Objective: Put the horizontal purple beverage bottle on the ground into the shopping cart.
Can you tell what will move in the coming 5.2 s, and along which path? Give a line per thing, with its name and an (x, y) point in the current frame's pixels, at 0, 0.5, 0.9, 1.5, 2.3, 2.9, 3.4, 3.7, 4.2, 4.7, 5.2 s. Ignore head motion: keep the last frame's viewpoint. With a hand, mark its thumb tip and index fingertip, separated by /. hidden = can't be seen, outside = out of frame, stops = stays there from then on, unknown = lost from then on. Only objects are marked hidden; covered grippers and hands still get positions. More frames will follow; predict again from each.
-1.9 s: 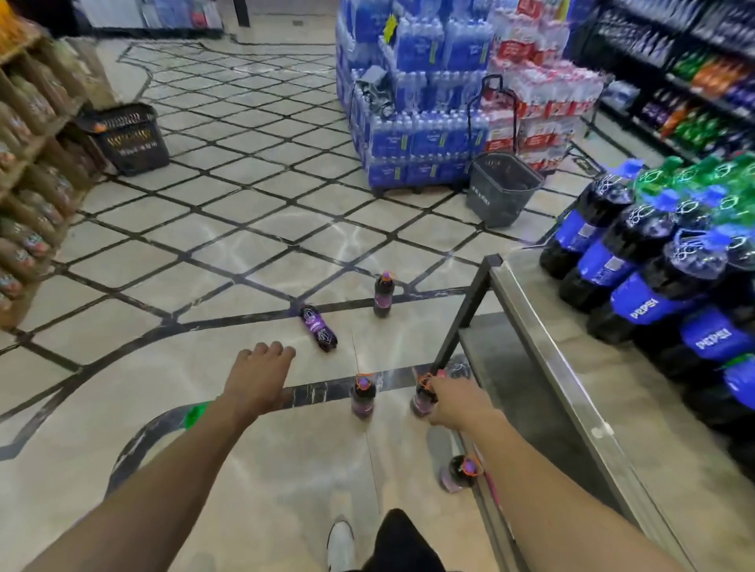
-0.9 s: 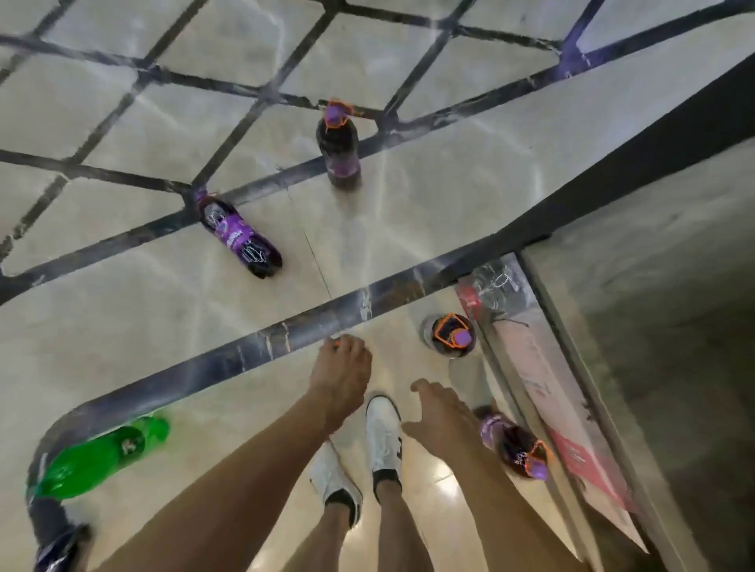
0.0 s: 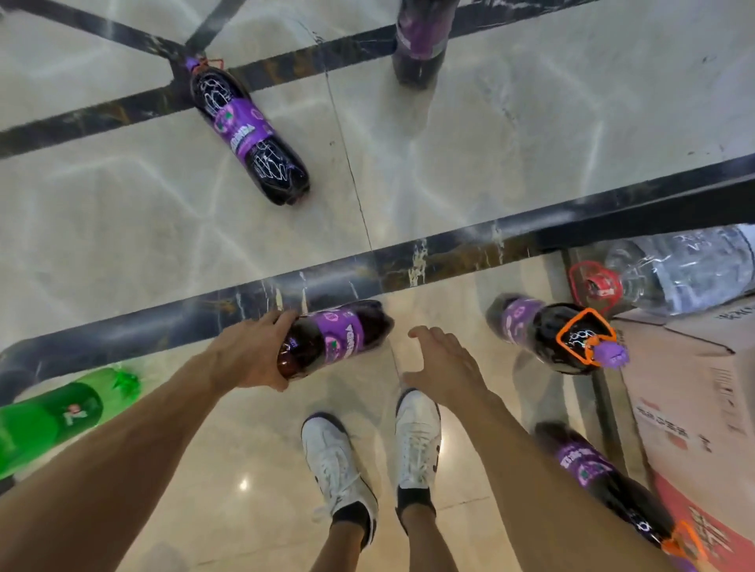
purple Mirinda soda bottle: (334, 336) (304, 351) (306, 356) hidden hidden hidden hidden hidden hidden hidden hidden
left hand: (293, 386)/(299, 306) (259, 398)/(264, 331) (248, 411)/(259, 329) unknown
right hand: (401, 372)/(409, 330) (339, 360)/(322, 308) (353, 372)/(331, 308) unknown

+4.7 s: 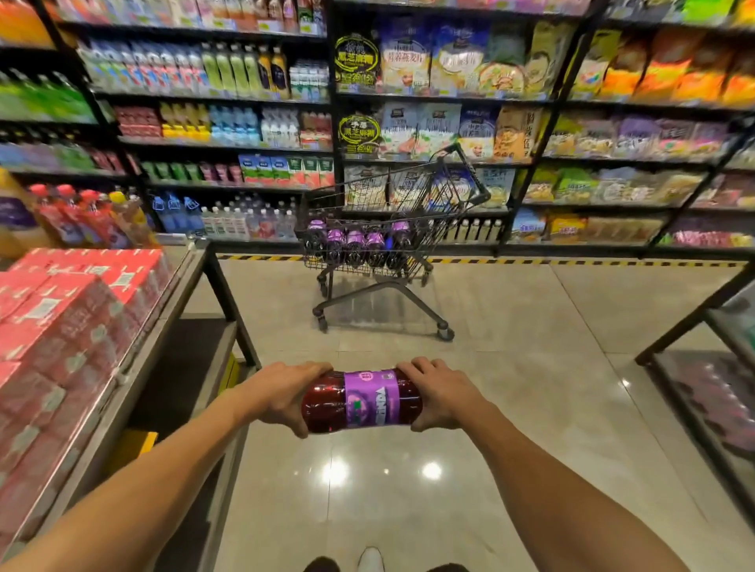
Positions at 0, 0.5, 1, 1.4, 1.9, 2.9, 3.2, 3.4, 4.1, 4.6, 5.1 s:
purple Mirinda soda bottle: (365, 400) (361, 298) (353, 234) (355, 198) (350, 176) (379, 221) (380, 224) (380, 223) (378, 223) (378, 223) hidden
left hand: (311, 430)/(335, 368) (319, 316)/(338, 277) (317, 245)/(334, 219) (329, 206)/(340, 186) (325, 176)/(338, 167) (370, 210)/(392, 216) (367, 212)/(388, 216) (367, 210)/(386, 214) (387, 190)/(403, 191) (416, 165)/(439, 164) (435, 217)/(463, 224)
right hand: (410, 426)/(399, 363) (395, 320)/(387, 279) (381, 252)/(377, 220) (379, 213)/(374, 186) (369, 191)/(370, 171) (371, 228)/(393, 230) (372, 233)/(392, 230) (373, 233)/(392, 229) (391, 209)/(405, 208) (421, 200)/(436, 201) (430, 258)/(450, 268)

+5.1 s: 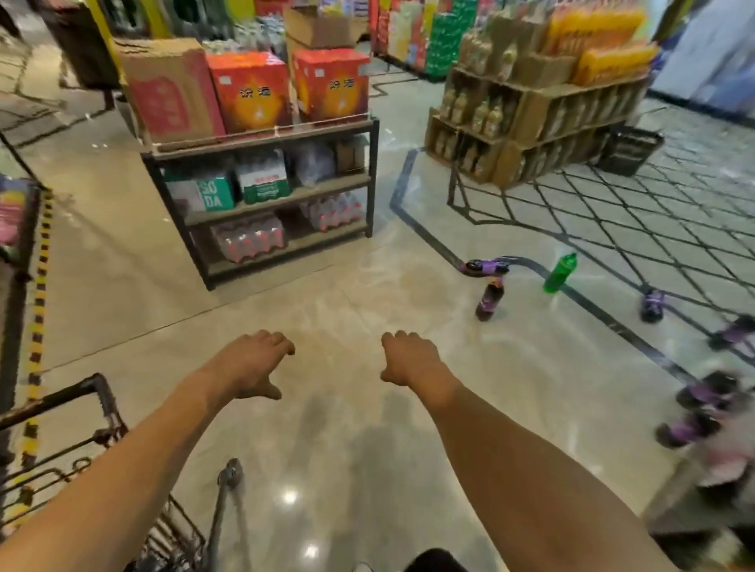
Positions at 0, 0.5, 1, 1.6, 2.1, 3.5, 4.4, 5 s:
purple Mirinda soda bottle: (490, 300) (490, 300) (490, 300) (490, 300) (490, 300) (490, 300) (474, 295) (456, 302)
left hand: (286, 396)/(296, 348) (356, 303)/(370, 272) (421, 286)/(440, 263) (484, 234)/(501, 219) (504, 201)/(519, 190) (521, 253)/(519, 250) (476, 290)/(470, 286) (454, 291)/(454, 290)
right hand: (385, 370)/(389, 342) (458, 333)/(473, 310) (535, 368)/(559, 357) (567, 292)/(583, 285) (574, 248)/(589, 244) (537, 276)/(544, 281) (498, 303)/(501, 304) (466, 305)/(466, 297)

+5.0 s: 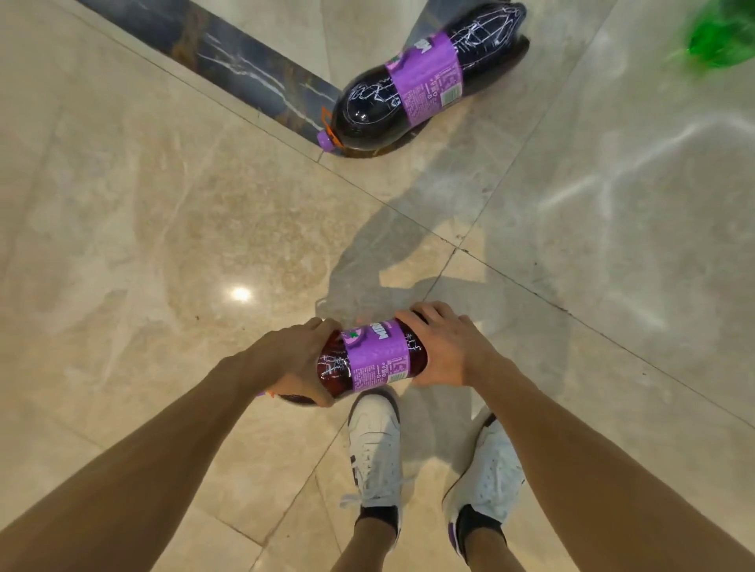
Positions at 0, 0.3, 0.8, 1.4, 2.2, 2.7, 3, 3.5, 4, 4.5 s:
purple Mirinda soda bottle: (368, 357) (394, 374) hidden hidden hidden hidden hidden hidden hidden hidden
left hand: (334, 404)/(341, 333) (340, 439)/(362, 342) unknown
right hand: (409, 380)/(397, 311) (444, 413)/(436, 324) unknown

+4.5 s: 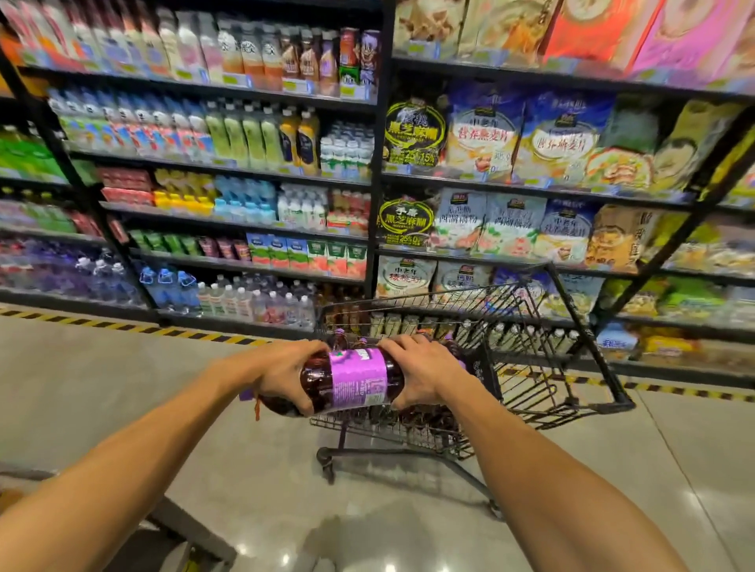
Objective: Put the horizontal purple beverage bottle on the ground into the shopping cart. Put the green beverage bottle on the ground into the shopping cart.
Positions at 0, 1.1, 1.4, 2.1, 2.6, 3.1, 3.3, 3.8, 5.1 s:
purple Mirinda soda bottle: (352, 379) (409, 319) (398, 333) (397, 358) (408, 347) (404, 353) (404, 353) hidden hidden
left hand: (312, 412)/(331, 357) (375, 326)/(396, 313) (368, 325)/(391, 324) (380, 340)/(410, 354) (403, 334)/(420, 341) (482, 322)/(508, 324) (532, 341)/(565, 342) outside unknown
right hand: (392, 408)/(382, 339) (423, 356)/(433, 323) (399, 366)/(422, 347) (379, 381)/(410, 382) (410, 383)/(429, 378) (502, 398)/(524, 396) (573, 445)/(606, 445) outside unknown

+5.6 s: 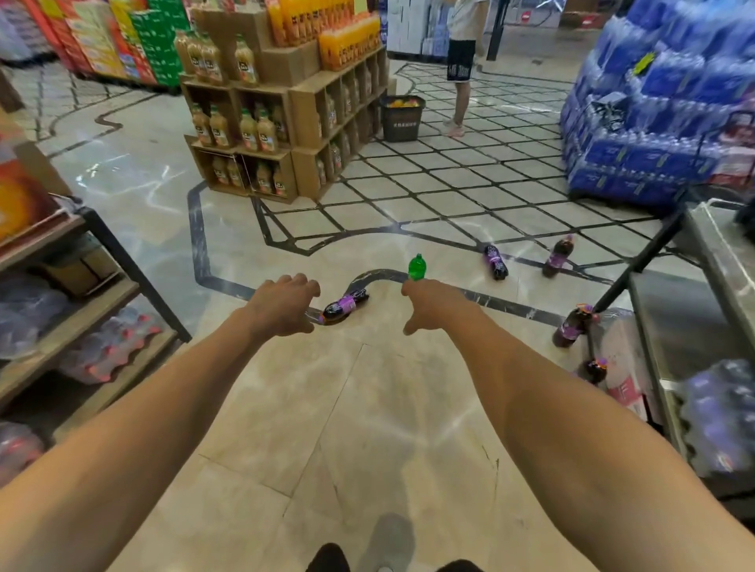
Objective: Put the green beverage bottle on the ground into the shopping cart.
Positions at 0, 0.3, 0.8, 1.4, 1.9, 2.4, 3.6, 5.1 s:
purple Mirinda soda bottle: (344, 305) (344, 305) (344, 305) (344, 305) (344, 305) (344, 305) (332, 251) (265, 151)
left hand: (315, 326)/(318, 290) (316, 289)/(317, 261) (302, 236)/(303, 215) (323, 192)/(323, 179) (309, 214)/(305, 209) (328, 280)/(323, 275) (327, 253)/(319, 243) (270, 163)/(241, 150)
right hand: (405, 330)/(407, 291) (390, 295)/(391, 263) (375, 241)/(377, 221) (377, 196)/(375, 183) (355, 212)/(355, 206) (356, 271)/(354, 266) (343, 251)/(336, 240) (289, 146)/(262, 137)

